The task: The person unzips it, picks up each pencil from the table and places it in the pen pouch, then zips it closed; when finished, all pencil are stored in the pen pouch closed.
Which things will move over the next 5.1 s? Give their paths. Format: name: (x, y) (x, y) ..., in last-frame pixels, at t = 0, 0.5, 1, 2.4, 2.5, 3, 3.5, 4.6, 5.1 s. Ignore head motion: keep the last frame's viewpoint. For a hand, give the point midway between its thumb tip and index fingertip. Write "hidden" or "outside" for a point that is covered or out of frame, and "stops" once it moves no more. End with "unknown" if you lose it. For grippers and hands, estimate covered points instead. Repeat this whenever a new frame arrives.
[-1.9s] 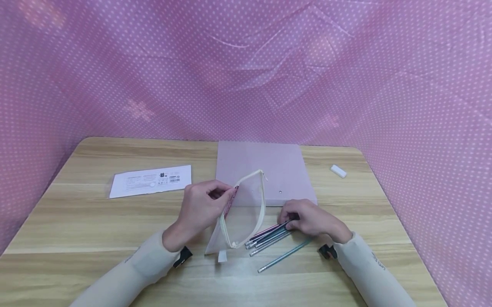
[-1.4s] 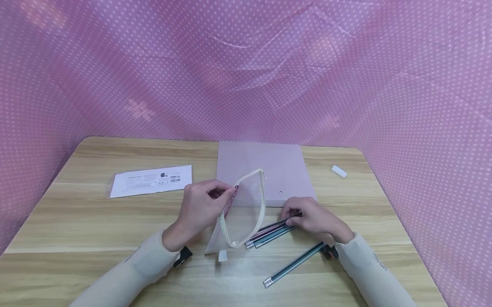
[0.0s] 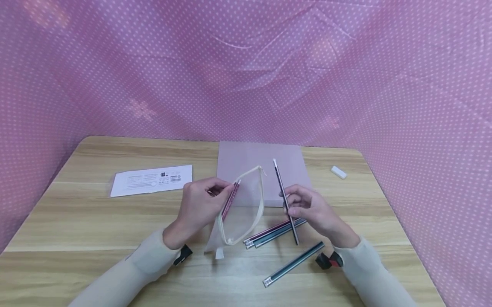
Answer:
black striped pencil: (286, 201) (265, 217) (254, 209) hidden hidden hidden hidden hidden hidden
red striped pencil: (272, 230) (272, 230) (272, 230) (272, 230) (272, 230) (272, 230) (265, 237) (270, 236) (269, 219)
right hand: (281, 205) (257, 217) (247, 203) (262, 200) (265, 206) (269, 230) (269, 228) (269, 226) (268, 215)

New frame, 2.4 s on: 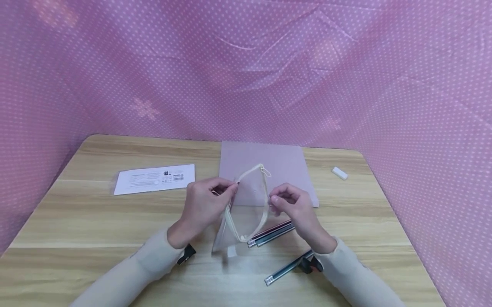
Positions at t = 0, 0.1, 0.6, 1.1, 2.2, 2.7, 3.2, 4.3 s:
translucent zip pen pouch: (242, 211) (241, 210) (243, 213) (243, 213) (243, 213) (238, 204) (236, 201) (240, 205)
red striped pencil: (274, 229) (274, 229) (274, 229) (271, 232) (275, 231) (275, 214) (301, 172) (275, 181)
left hand: (233, 187) (232, 186) (234, 188) (234, 188) (235, 189) (228, 181) (226, 180) (230, 183)
right hand: (265, 198) (267, 205) (271, 229) (271, 227) (271, 225) (270, 214) (295, 176) (272, 174)

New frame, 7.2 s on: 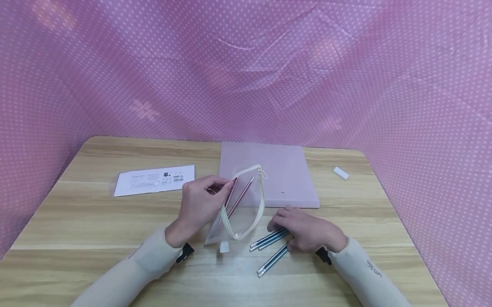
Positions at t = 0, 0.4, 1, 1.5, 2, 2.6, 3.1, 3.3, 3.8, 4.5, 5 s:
black striped pencil: (270, 235) (272, 235) (272, 234) (273, 229) (284, 219) (286, 219) (267, 212) (259, 210) (250, 210) (243, 210) hidden
blue striped pencil: (274, 240) hidden hidden hidden (279, 231) stops
black striped pencil: (276, 255) (272, 244) (271, 239) (275, 237) stops
blue striped pencil: (278, 258) (274, 247) (273, 242) (278, 240) stops
left hand: (228, 184) (229, 185) (229, 185) (229, 185) (227, 183) (227, 183) (231, 188) (234, 192) (239, 196) (238, 193) (232, 187)
right hand: (277, 237) (278, 235) (278, 233) (277, 226) (279, 220) (278, 214) (258, 198) (253, 197) (247, 192) (245, 194) (255, 187)

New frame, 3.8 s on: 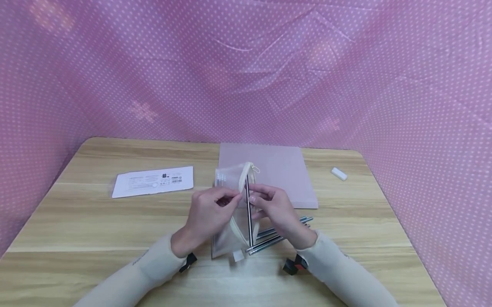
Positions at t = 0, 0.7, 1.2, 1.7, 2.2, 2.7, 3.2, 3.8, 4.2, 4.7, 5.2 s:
blue striped pencil: (274, 230) (274, 230) (274, 230) (274, 230) (274, 230) (275, 231) (276, 230) (289, 206) (295, 197) (279, 209) (261, 215)
left hand: (238, 197) (237, 194) (230, 188) (229, 187) (229, 187) (230, 188) (230, 188) (229, 186) (228, 186) (228, 187) (231, 189)
right hand: (246, 192) (243, 195) (254, 187) (283, 179) (277, 228) (280, 231) (279, 229) (289, 209) (293, 200) (271, 206) (254, 207)

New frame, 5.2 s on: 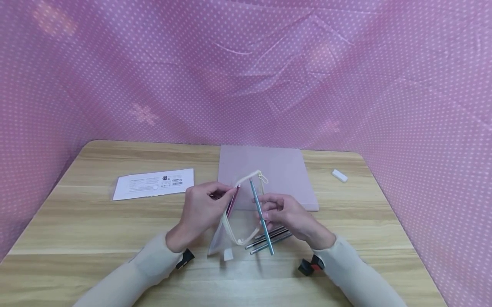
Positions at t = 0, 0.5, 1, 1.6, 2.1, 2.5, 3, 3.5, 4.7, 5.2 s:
blue striped pencil: (261, 217) (255, 213) (247, 224) (238, 214) hidden hidden hidden hidden hidden hidden
blue striped pencil: (275, 230) (275, 230) (275, 230) (275, 230) (275, 230) (275, 230) (275, 230) (274, 233) (292, 195) (276, 203)
left hand: (232, 192) (236, 196) (240, 200) (236, 196) (232, 191) (229, 190) stops
right hand: (254, 209) (247, 203) (239, 207) (239, 203) (254, 195) (280, 185) (276, 228) (280, 230) (287, 196) (268, 190)

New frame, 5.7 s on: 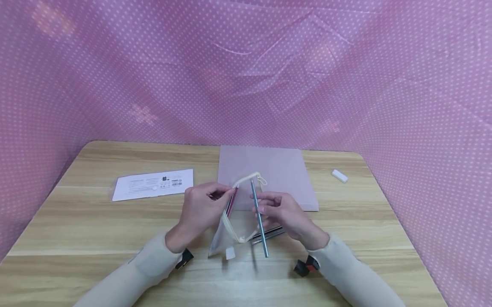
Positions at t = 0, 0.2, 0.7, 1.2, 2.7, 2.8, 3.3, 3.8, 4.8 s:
blue striped pencil: (260, 218) (256, 216) (247, 226) (241, 216) (230, 208) (230, 208) (229, 207) (229, 206) hidden
black striped pencil: (273, 230) (273, 230) (273, 230) (273, 230) (273, 230) (273, 230) (273, 234) (279, 225) (261, 219)
left hand: (230, 192) (233, 195) (242, 204) (236, 198) (231, 192) (230, 193) (231, 192) (231, 193) (235, 197)
right hand: (251, 203) (249, 200) (241, 203) (244, 197) (274, 225) (274, 229) (277, 232) (279, 225) (254, 208)

